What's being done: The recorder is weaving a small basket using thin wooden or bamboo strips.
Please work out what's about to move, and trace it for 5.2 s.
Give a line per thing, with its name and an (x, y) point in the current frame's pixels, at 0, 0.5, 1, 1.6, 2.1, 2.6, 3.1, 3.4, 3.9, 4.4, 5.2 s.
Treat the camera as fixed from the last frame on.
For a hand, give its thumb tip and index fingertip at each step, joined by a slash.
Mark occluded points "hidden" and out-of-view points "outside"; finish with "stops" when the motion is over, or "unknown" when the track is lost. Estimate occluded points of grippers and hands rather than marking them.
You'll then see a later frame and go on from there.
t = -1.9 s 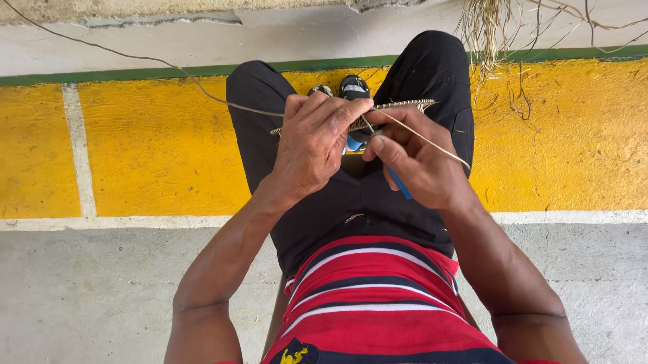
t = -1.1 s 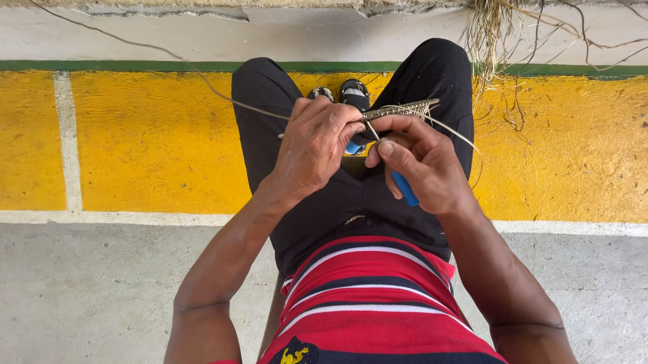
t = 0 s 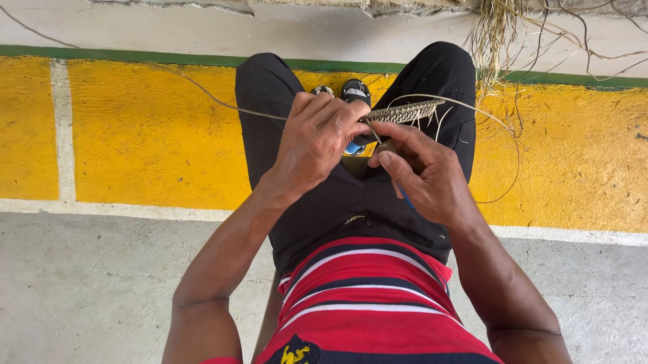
round woven basket base: (364, 117) (361, 118) (361, 116) (363, 118) (365, 105) (362, 127) (358, 114) (356, 112) (357, 108) (355, 105) (349, 103)
blue-handled awl: (394, 170) (390, 169) (388, 165) (388, 161) (395, 181) (392, 235) stops
thin pale weaving strip: (492, 117) (489, 110) (488, 103) (491, 109) (508, 85) (459, 183) (440, 200) (424, 42) (421, 92) (434, 77) (437, 124)
left hand: (367, 131)/(365, 107) (367, 132)/(368, 106) (364, 131)/(365, 103) (368, 136)/(366, 111) (371, 116)/(364, 92) (372, 116)/(368, 104) (380, 95)/(382, 88) (369, 80)/(392, 68) (383, 66)/(390, 59) (394, 54)/(389, 61) (379, 73)/(398, 56)
right hand: (383, 157)/(377, 125) (380, 158)/(373, 124) (376, 156)/(371, 122) (373, 158)/(370, 130) (386, 187)/(381, 154) (451, 139)/(446, 130) (408, 39)/(400, 49) outside (424, 65)/(421, 45) (554, 119)/(523, 112) (398, 79)/(409, 79)

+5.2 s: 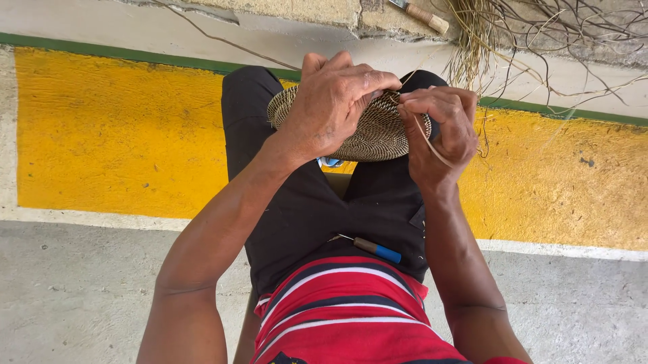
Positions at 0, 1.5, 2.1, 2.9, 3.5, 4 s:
thin pale weaving strip: (430, 147) (420, 162) (410, 35) (410, 47) (409, 47) (404, 61)
left hand: (378, 96)/(398, 83) (380, 103)/(398, 84) (387, 106)/(384, 99) (386, 109)/(381, 102) (383, 111)/(380, 104) (382, 114)/(384, 98)
right hand: (397, 103)/(408, 104) (390, 113)/(400, 106) (391, 115)/(400, 112) (390, 121)/(399, 117) (386, 123)/(396, 120) (382, 127)/(395, 121)

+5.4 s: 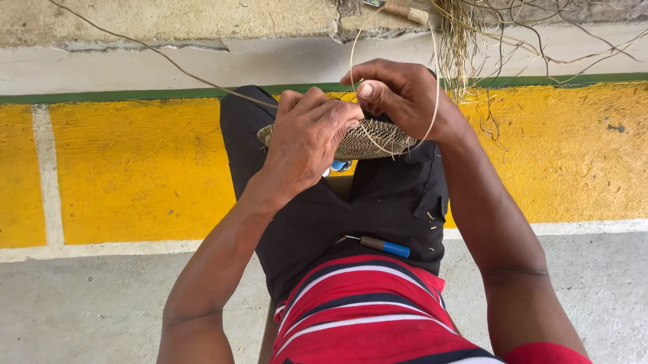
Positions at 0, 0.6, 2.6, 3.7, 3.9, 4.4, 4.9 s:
round woven basket base: (339, 139) (338, 137) (346, 132) (346, 132) (343, 132) (340, 142) (343, 154)
thin pale weaving strip: (435, 61) (360, 151) (373, 58) (364, 22) (365, 23) (395, 5) (418, 106)
left hand: (356, 126)/(359, 115) (346, 128)/(358, 114) (345, 106)/(351, 89) (350, 110)/(351, 99) (351, 112)/(351, 101) (351, 133)/(347, 120) (354, 157)/(348, 147)
right hand: (363, 90)/(355, 90) (366, 91)/(395, 112) outside (384, 126)/(398, 120) (387, 120)/(401, 117) (361, 134)/(371, 129) (373, 112)/(367, 109)

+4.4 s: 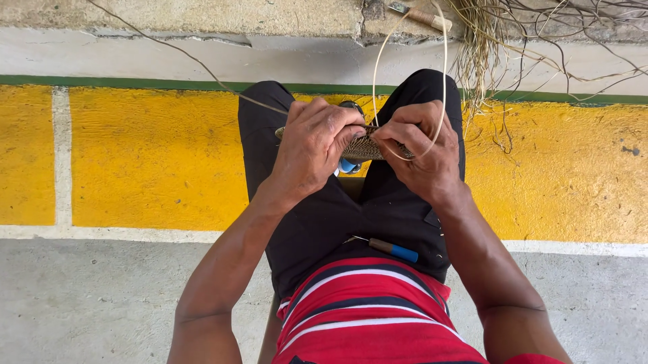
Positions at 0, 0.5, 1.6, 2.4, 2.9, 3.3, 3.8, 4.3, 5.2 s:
thin pale weaving strip: (415, 12) (431, 113) (481, 231) (404, 247) (402, 165) (397, 208) (369, 71) (372, 58) (379, 25)
left hand: (364, 135)/(361, 121) (365, 159)/(360, 148) (365, 143)/(392, 130) (369, 143)/(393, 135) (369, 132)/(396, 120) (369, 123)/(390, 115) (369, 122)/(389, 114) (366, 109)/(366, 101) (370, 115)/(368, 106)
right hand: (373, 137)/(384, 132) (386, 116)/(381, 113) (422, 130)/(422, 130) (388, 101)/(385, 102) (406, 40)/(395, 55) (397, 90)/(381, 76) outside/(387, 25) unknown

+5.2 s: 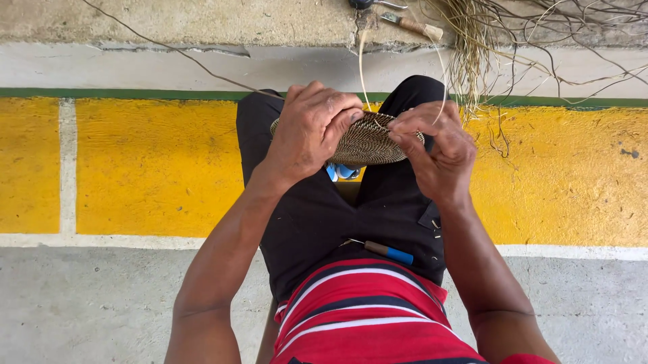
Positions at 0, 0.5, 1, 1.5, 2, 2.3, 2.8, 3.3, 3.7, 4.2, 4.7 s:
round woven basket base: (348, 136) (348, 137) (348, 138) (345, 139) (344, 141) (347, 150) (349, 156) (347, 149) (350, 145) stops
thin pale weaving strip: (367, 30) (375, 30) (376, 32) (385, 25) (377, 48) (434, 107) (371, 117) (450, 118) (448, 131) (367, 75) (373, 84)
left hand: (361, 115)/(360, 107) (358, 119)/(357, 111) (357, 120)/(358, 112) (360, 124)/(359, 111) (358, 129)/(354, 116) (361, 150)/(353, 139) (360, 158)/(356, 150) (365, 141)/(365, 134) (359, 136)/(377, 119) (356, 131)/(377, 115) (362, 125)/(378, 116)
right hand: (388, 136)/(398, 134) (385, 128)/(394, 125) (384, 125)/(394, 124) (372, 130)/(376, 124) (375, 132)/(383, 126) (375, 106)/(371, 103) (381, 95)/(379, 93) (385, 105)/(384, 114) (396, 100)/(390, 113) (408, 6)/(389, 24) outside/(365, 13)

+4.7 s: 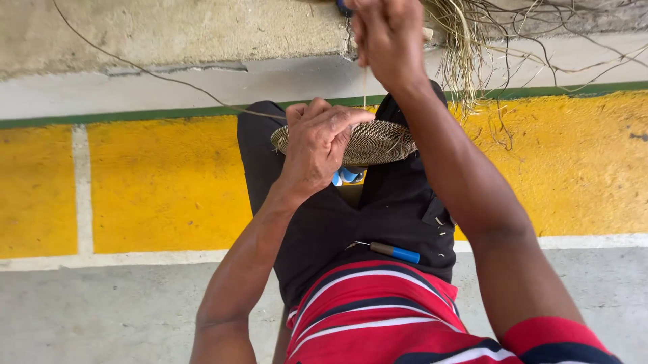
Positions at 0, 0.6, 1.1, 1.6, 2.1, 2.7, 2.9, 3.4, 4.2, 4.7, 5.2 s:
round woven basket base: (346, 142) (345, 143) (343, 142) (346, 141) (345, 140) (344, 151) (350, 161) (350, 163) (342, 170) (341, 167) (343, 159)
thin pale weaving strip: (366, 86) (500, 54) (345, 58) (368, 39) (397, 3) (392, 105) (415, 191) (350, 97) (375, 118) (369, 118) (372, 105)
left hand: (356, 126)/(371, 116) (348, 111)/(344, 104) (351, 109)/(356, 107) (351, 116)/(351, 109) (350, 117)/(349, 109) (355, 139)/(349, 129) (362, 161)/(347, 148) (355, 167)/(348, 158) (317, 190)/(308, 182) (324, 171)/(306, 164) (347, 167)/(315, 161)
right hand: (362, 0)/(354, 19) (400, 47)/(398, 32) (392, 152)/(384, 154) (378, 127)/(386, 126) (378, 120)/(385, 118) (378, 130)/(375, 119) (369, 124)/(363, 121) (422, 33)/(421, 37) (387, 188)/(381, 180) (388, 182)/(380, 175) (385, 168)/(381, 158)

